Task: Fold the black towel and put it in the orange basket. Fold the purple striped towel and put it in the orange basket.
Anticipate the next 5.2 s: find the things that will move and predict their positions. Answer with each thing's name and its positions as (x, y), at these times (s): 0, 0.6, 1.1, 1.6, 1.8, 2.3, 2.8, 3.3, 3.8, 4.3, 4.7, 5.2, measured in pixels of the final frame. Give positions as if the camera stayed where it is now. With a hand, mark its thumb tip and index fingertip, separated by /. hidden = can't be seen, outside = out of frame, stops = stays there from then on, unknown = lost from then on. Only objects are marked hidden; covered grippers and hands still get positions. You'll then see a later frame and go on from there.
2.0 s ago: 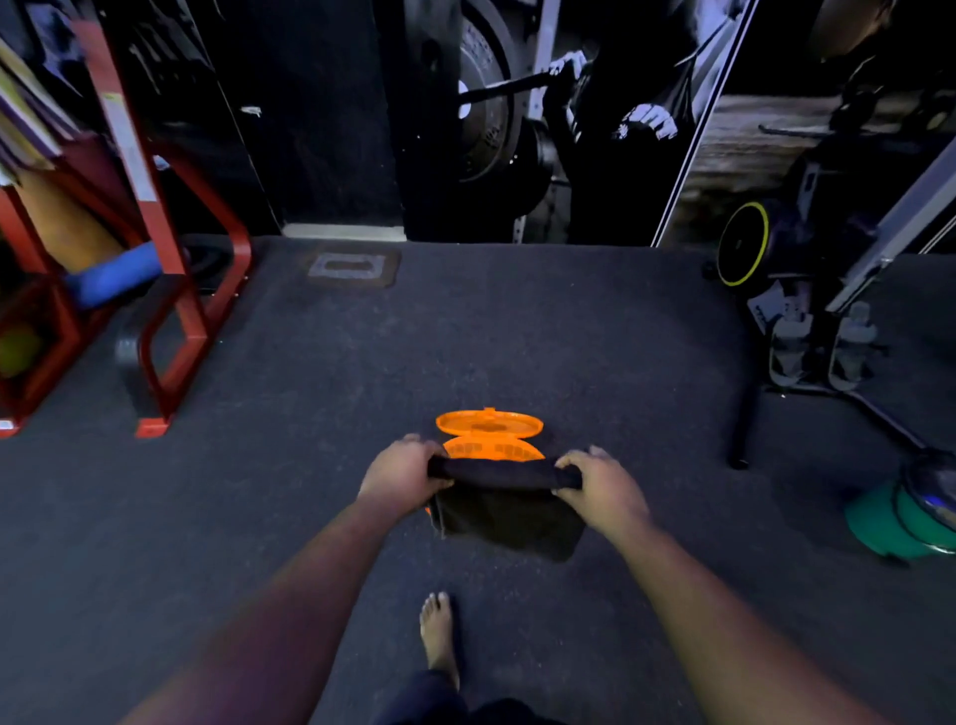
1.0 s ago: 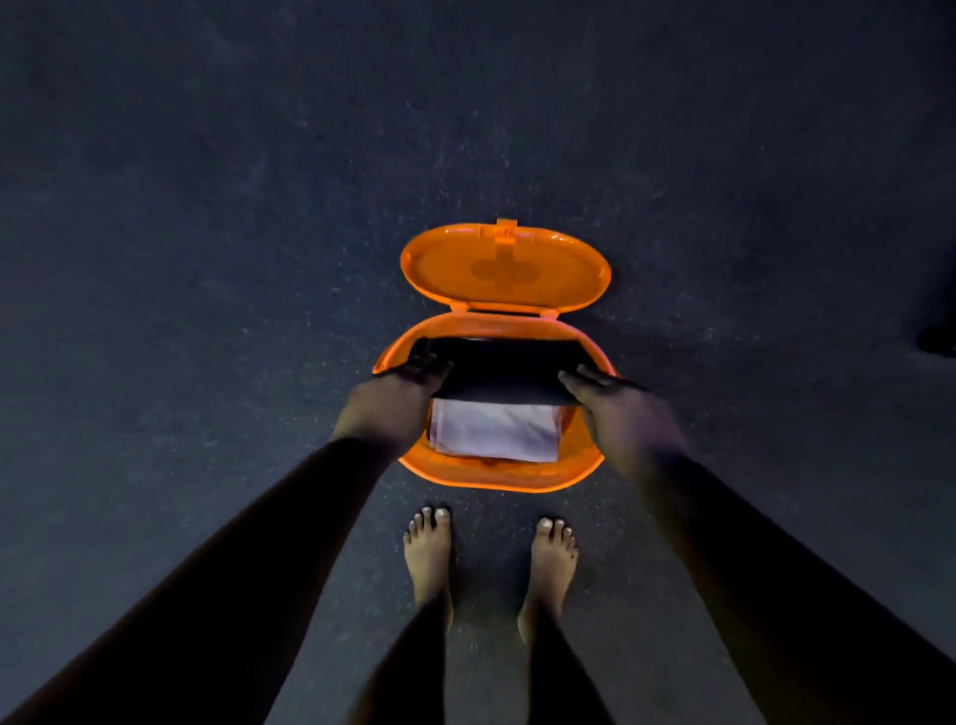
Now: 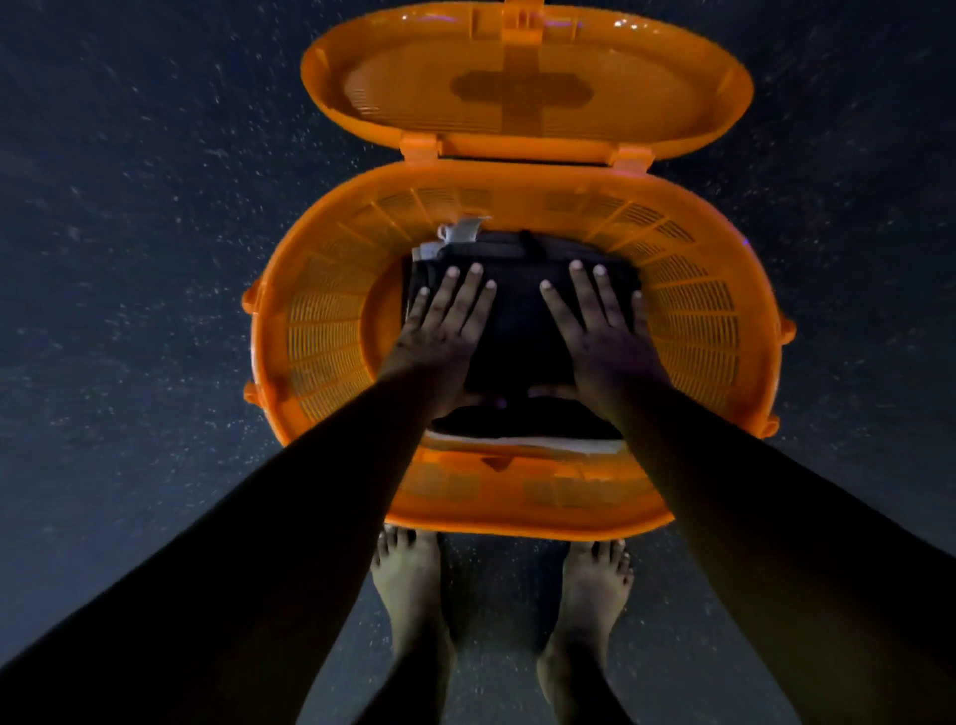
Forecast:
black towel: (521, 338) (519, 345) (493, 365) stops
left hand: (496, 411)/(482, 289) (476, 437)/(472, 322) unknown
right hand: (531, 401)/(552, 289) (515, 443)/(546, 317) unknown

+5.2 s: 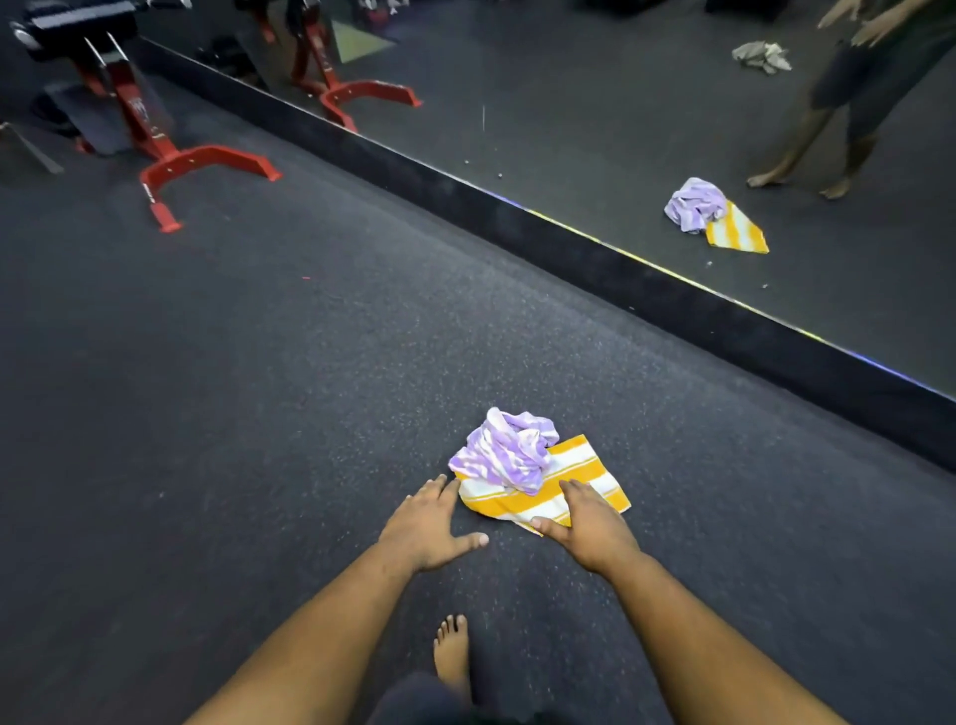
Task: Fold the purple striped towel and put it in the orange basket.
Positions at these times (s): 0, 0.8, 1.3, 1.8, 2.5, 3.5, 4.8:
purple striped towel: (506, 450) (506, 450) (508, 442) (521, 398) (642, 575) hidden hidden
left hand: (486, 528)/(455, 467) (488, 464)/(467, 447) (478, 474)/(468, 454) (485, 429)/(478, 410) (582, 539)/(626, 498) unknown
right hand: (525, 507)/(560, 474) (512, 466)/(523, 465) (505, 470)/(508, 466) (527, 436)/(530, 440) (715, 661)/(709, 675) unknown

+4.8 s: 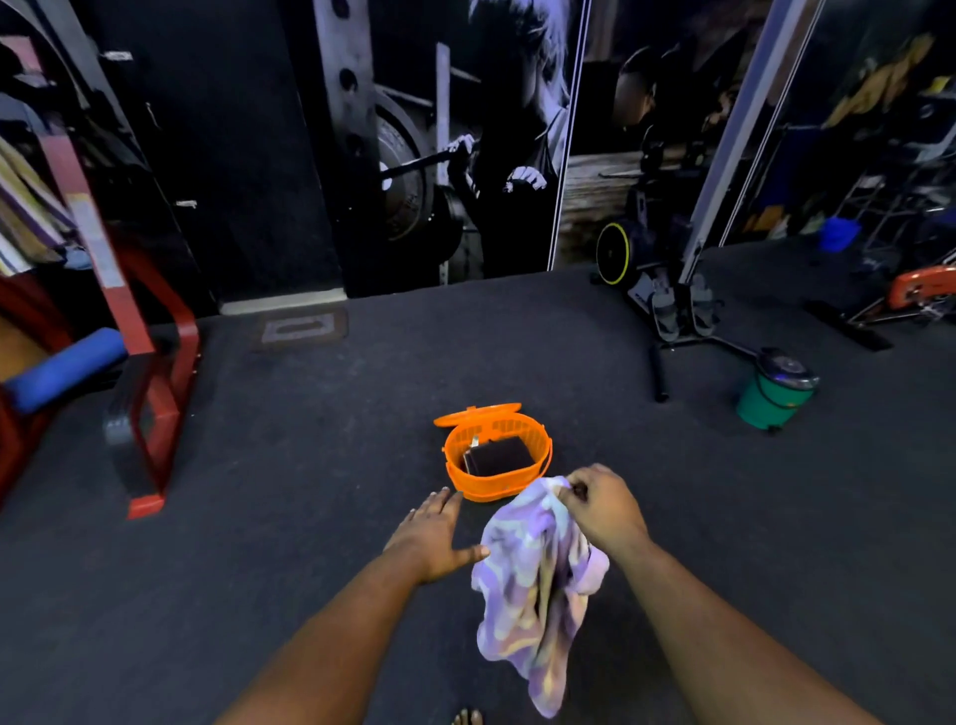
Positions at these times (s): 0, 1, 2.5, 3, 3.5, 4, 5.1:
purple striped towel: (538, 580) (594, 348) (535, 374) (539, 371) (523, 363) (544, 374) (557, 368)
left hand: (488, 543)/(457, 480) (522, 366)/(528, 371) (502, 316)/(506, 333) (465, 360)/(471, 359) (494, 311)/(488, 310) (461, 326)/(461, 335) (528, 339)/(513, 345)
right hand: (559, 485)/(566, 494) (597, 279)/(597, 284) (538, 332)/(538, 334) (568, 293)/(578, 311) (543, 315)/(542, 322) (558, 333)/(564, 328) (532, 318)/(542, 327)

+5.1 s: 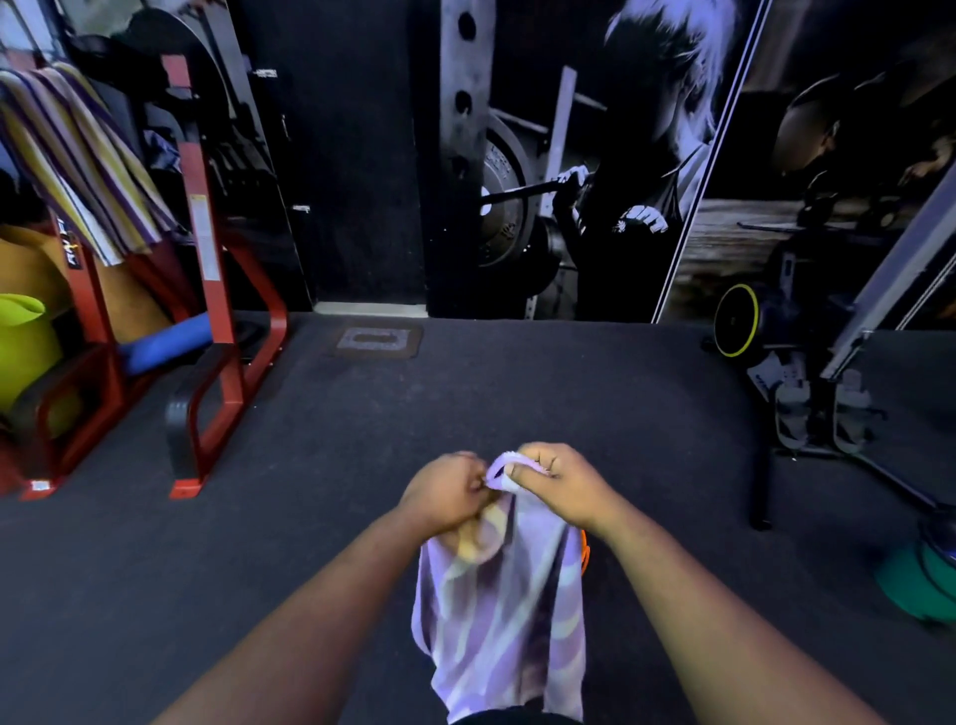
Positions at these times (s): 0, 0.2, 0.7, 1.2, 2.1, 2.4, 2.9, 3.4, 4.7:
purple striped towel: (500, 590) (495, 571) (484, 546) (487, 553) (488, 583) (477, 605) (489, 601) (487, 605) (473, 486)
left hand: (503, 494)/(485, 493) (449, 453)/(445, 466) (418, 429)/(417, 441) (406, 432)/(408, 454) (458, 464)/(461, 474) (441, 463)/(450, 471) (490, 476)/(502, 475) (499, 478)/(512, 479) (463, 334)/(477, 327)
right hand: (509, 471)/(519, 490) (555, 490)/(569, 499) (555, 492)/(573, 484) (620, 498)/(613, 503) (505, 492)/(521, 504) (548, 473)/(540, 464) (500, 481)/(523, 484) (511, 458)/(520, 476) (546, 432)/(549, 422)

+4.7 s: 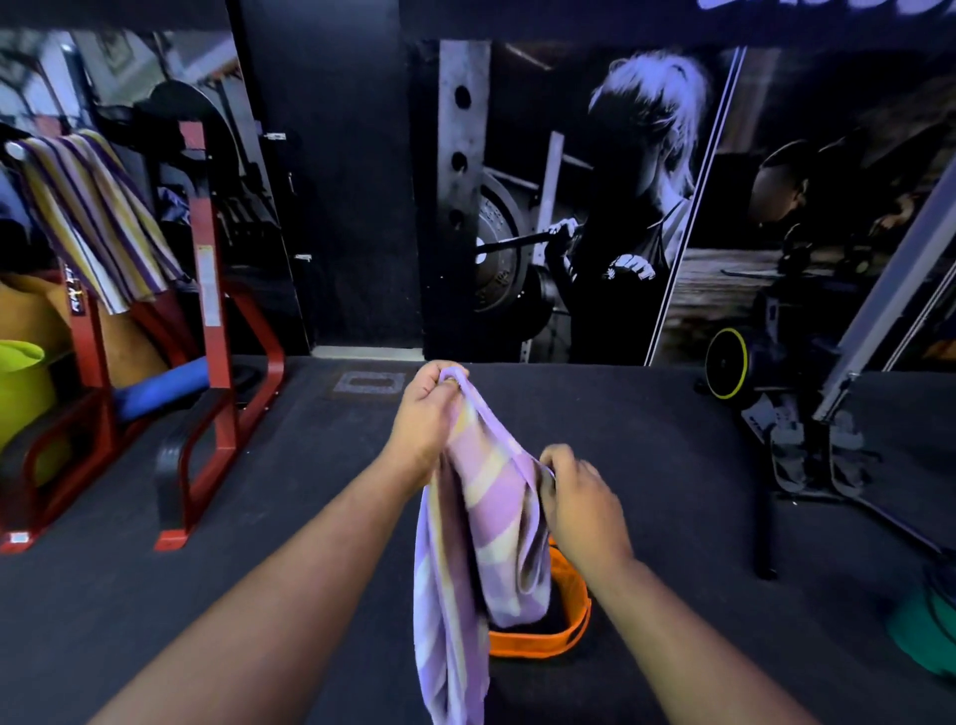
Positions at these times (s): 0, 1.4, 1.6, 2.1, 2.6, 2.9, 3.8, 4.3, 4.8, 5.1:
purple striped towel: (471, 538) (518, 538) (522, 539) (513, 488) (507, 570) (486, 592) (511, 573) (515, 552) (527, 597) (522, 579)
left hand: (461, 387)/(474, 380) (455, 381)/(446, 390) (487, 449)/(471, 435) (488, 378)/(490, 371) (486, 517)/(492, 517) (471, 490)/(475, 479) (448, 472)/(444, 480) (431, 432)/(427, 459) (436, 482)/(432, 494) (442, 466)/(437, 469)
right hand: (541, 481)/(545, 471) (630, 397)/(638, 391) (646, 379)/(653, 373) (511, 473)/(519, 450) (570, 445)/(526, 468) (545, 528)/(545, 537) (587, 502)/(586, 499) (609, 483)/(606, 479) (607, 514)/(603, 514) (618, 489)/(619, 489)

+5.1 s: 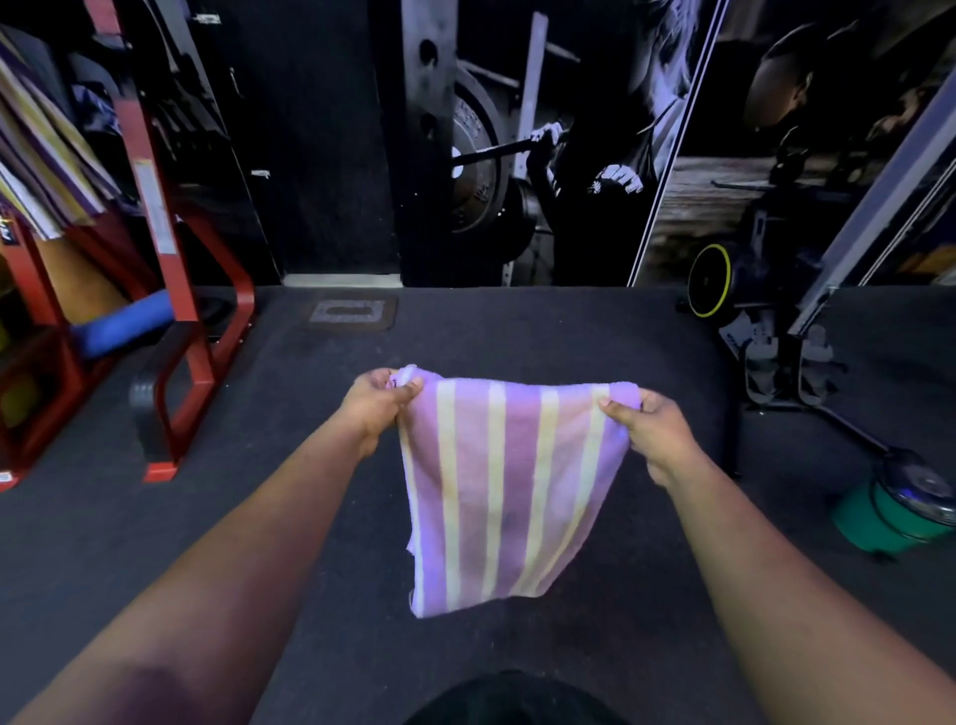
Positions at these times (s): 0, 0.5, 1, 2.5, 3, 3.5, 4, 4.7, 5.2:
purple striped towel: (505, 490) (490, 469) (488, 469) (507, 510) (572, 485) (525, 475) (497, 463) (515, 423) (556, 477)
left hand: (422, 385)/(416, 389) (398, 362)/(383, 346) (391, 377)/(389, 373) (401, 412)/(398, 449) (467, 484)/(472, 514) (425, 400)/(422, 416) (404, 411)/(407, 369) (434, 306)/(432, 312) (461, 396)/(443, 413)
right hand: (601, 401)/(602, 402) (606, 411)/(610, 385) (613, 421)/(612, 417) (588, 464)/(582, 456) (580, 406)/(574, 408) (605, 400)/(623, 393) (606, 432)/(598, 396) (608, 424)/(607, 414) (645, 461)/(665, 410)

